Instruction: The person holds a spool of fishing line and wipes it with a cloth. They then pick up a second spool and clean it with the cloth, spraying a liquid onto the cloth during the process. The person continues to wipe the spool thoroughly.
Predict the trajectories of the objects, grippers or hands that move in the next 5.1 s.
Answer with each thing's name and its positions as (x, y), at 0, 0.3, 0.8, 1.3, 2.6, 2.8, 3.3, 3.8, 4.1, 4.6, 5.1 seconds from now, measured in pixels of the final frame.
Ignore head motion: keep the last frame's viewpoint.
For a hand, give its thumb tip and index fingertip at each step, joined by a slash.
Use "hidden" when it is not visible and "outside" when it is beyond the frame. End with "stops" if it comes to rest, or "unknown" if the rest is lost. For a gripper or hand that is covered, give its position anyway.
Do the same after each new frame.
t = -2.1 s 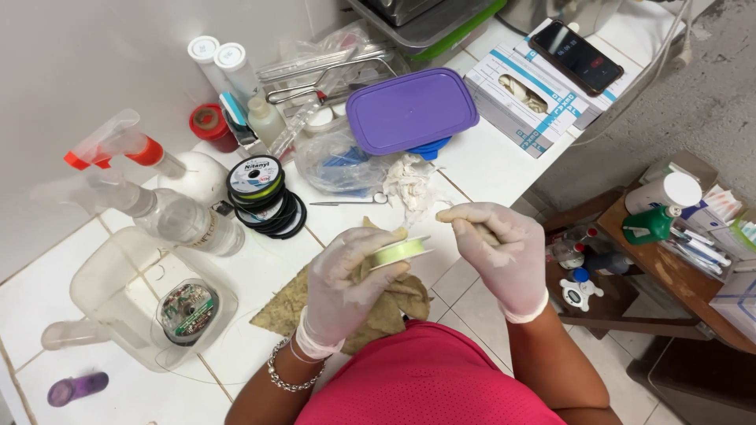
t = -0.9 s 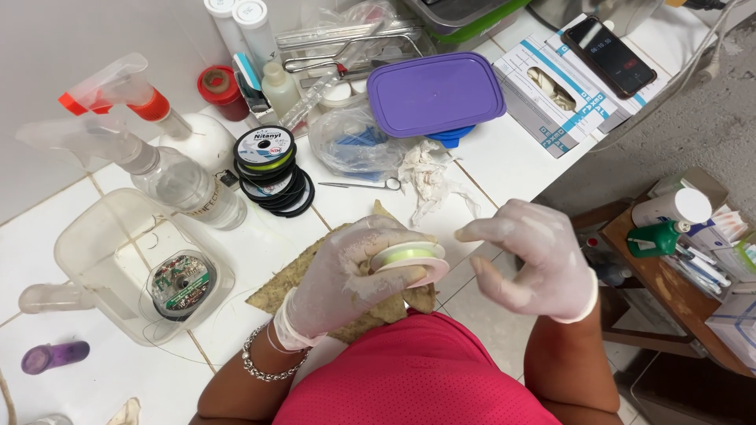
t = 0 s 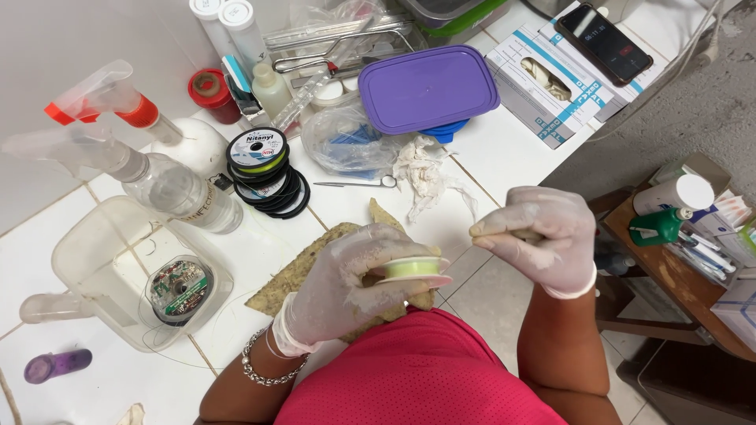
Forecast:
white spool of pale green line: (413, 272) (410, 272) (384, 248) (375, 240) (344, 248) (346, 247) (345, 247) (347, 242) (354, 239) (347, 237) (346, 203)
left hand: (437, 279)/(440, 249) (428, 285)/(436, 253) (375, 227)/(399, 216) (360, 209)/(392, 204) (330, 177)/(360, 207) (332, 176)/(361, 208) (313, 179)/(345, 210) (328, 179)/(349, 206) (337, 174)/(360, 199) (336, 175)/(360, 193) (303, 171)/(331, 158)
right hand: (475, 240)/(473, 232) (467, 243)/(467, 239) (441, 256)/(433, 247) (450, 256)/(429, 246) (392, 262)/(374, 252) (396, 260)/(375, 254) (403, 243)/(378, 250) (403, 245)/(378, 253) (391, 253)/(374, 261) (383, 259)/(360, 258) (352, 257)/(380, 192)

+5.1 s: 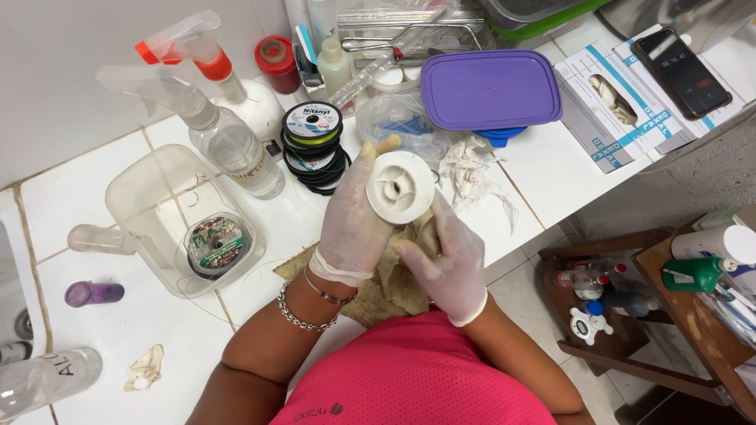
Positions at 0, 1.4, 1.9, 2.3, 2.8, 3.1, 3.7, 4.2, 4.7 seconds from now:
white spool of pale green line: (399, 187) (421, 232) (262, 264) (223, 296) (221, 321) (227, 324) (216, 332) (161, 295) (198, 334)
left hand: (364, 147)/(392, 139) (439, 254)/(435, 197) (295, 284)/(232, 225) (243, 322)/(206, 280) (226, 344)/(207, 310) (235, 336)/(218, 311) (217, 331)/(204, 331) (129, 280)/(149, 277) (225, 357)/(198, 333)
right hand: (395, 241)/(433, 182) (435, 274)/(418, 255) (301, 283)/(290, 247) (249, 344)/(242, 335) (289, 283)/(279, 275) (285, 257)/(278, 256) (221, 287)/(224, 283) (211, 336)/(202, 334) (226, 304)/(234, 296)

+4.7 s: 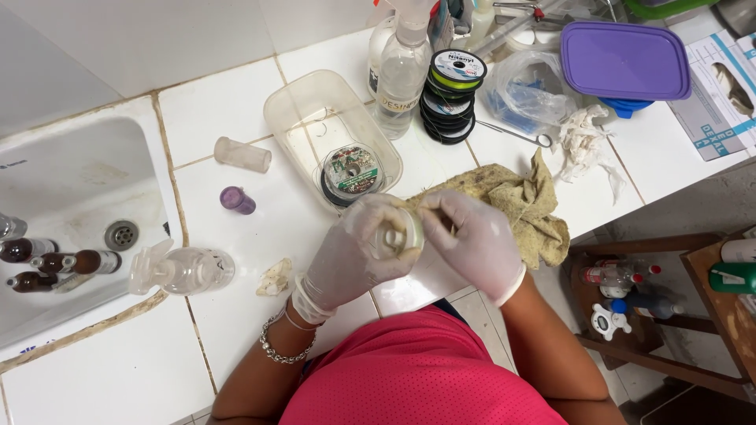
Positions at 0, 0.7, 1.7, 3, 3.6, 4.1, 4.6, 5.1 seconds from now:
white spool of pale green line: (396, 234) (404, 187) (456, 54) stops
clear spool with green label: (352, 169) (352, 169) (349, 170) (405, 195) (458, 213) (461, 214) stops
stained olive-yellow cloth: (510, 207) (510, 207) (510, 207) (503, 211) (522, 218) (512, 201) (507, 205) (501, 217)
left hand: (426, 255)/(406, 230) (369, 203)/(364, 172) (287, 177)/(288, 158) (383, 201)/(382, 161) (469, 247)/(446, 188) (471, 249)/(458, 177) stops
right hand: (417, 212)/(418, 208) (430, 203)/(446, 162) (352, 171)/(349, 154) (527, 199)/(555, 172) (551, 206)/(561, 198) (489, 230)/(488, 224) (488, 238)/(483, 234) (490, 201)/(484, 198)

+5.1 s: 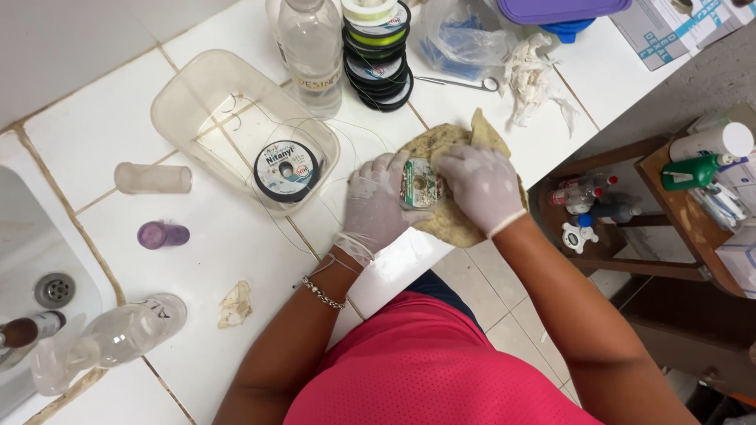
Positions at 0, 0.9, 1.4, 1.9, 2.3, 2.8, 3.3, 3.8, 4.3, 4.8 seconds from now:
clear spool with green label: (422, 184) (419, 183) (420, 185) (416, 186) (416, 189) (411, 196) (415, 188) (408, 198) (414, 195) (404, 196)
stained olive-yellow cloth: (458, 183) (457, 172) (456, 174) (453, 172) (448, 173) (452, 168) (450, 172) (449, 171) (445, 185) (444, 171)
right hand: (444, 168)/(437, 165) (444, 182)/(437, 180) (443, 211)/(440, 213) (422, 175)/(425, 176) (425, 186)/(419, 184) (403, 185)/(401, 182) (424, 177)/(429, 166) (403, 209)/(404, 202) (419, 175)/(411, 173) (401, 216)/(398, 205)

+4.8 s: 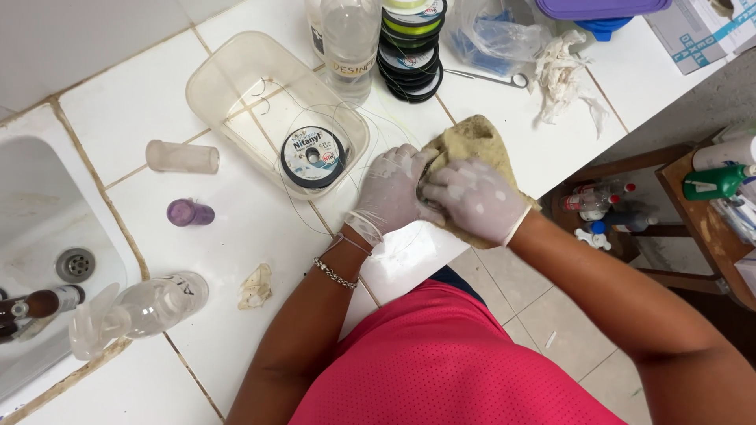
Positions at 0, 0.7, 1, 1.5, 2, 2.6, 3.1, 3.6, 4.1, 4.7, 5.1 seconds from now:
stained olive-yellow cloth: (471, 163) (472, 164) (470, 174) (475, 162) (475, 163) (482, 163) (476, 170) (476, 185) (480, 163) stops
right hand: (425, 206)/(422, 195) (439, 184)/(434, 186) (441, 170)/(437, 168) (436, 204)/(424, 195) (441, 183)/(433, 187) (438, 202)/(432, 200) (445, 176)/(436, 178) (450, 167)/(445, 165) (429, 208)/(432, 203) (429, 211)/(434, 206) (457, 197)/(440, 197)

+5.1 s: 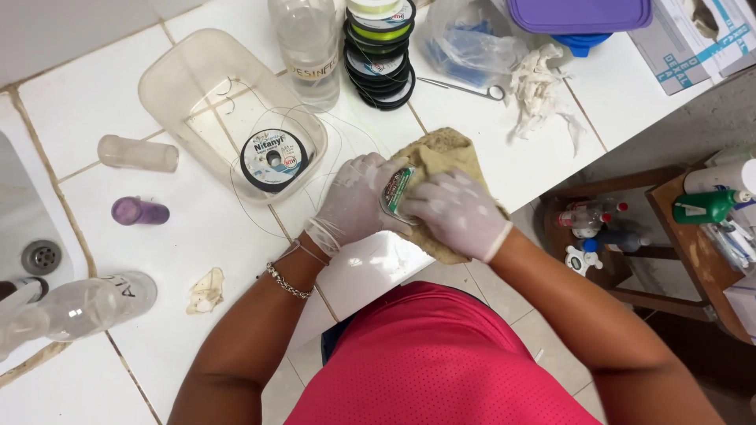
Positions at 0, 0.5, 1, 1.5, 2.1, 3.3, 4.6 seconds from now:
clear spool with green label: (399, 195) (396, 194) (404, 193) (404, 195) (407, 196) (409, 201) (415, 200)
stained olive-yellow cloth: (442, 177) (438, 177) (444, 178) (442, 180) (447, 178) (444, 187) (443, 200)
right hand: (415, 209)/(400, 208) (397, 213)/(390, 209) (411, 221)/(404, 217) (413, 216)/(406, 216) (430, 217)/(419, 218) (416, 187)/(415, 190) (442, 192)/(442, 185)

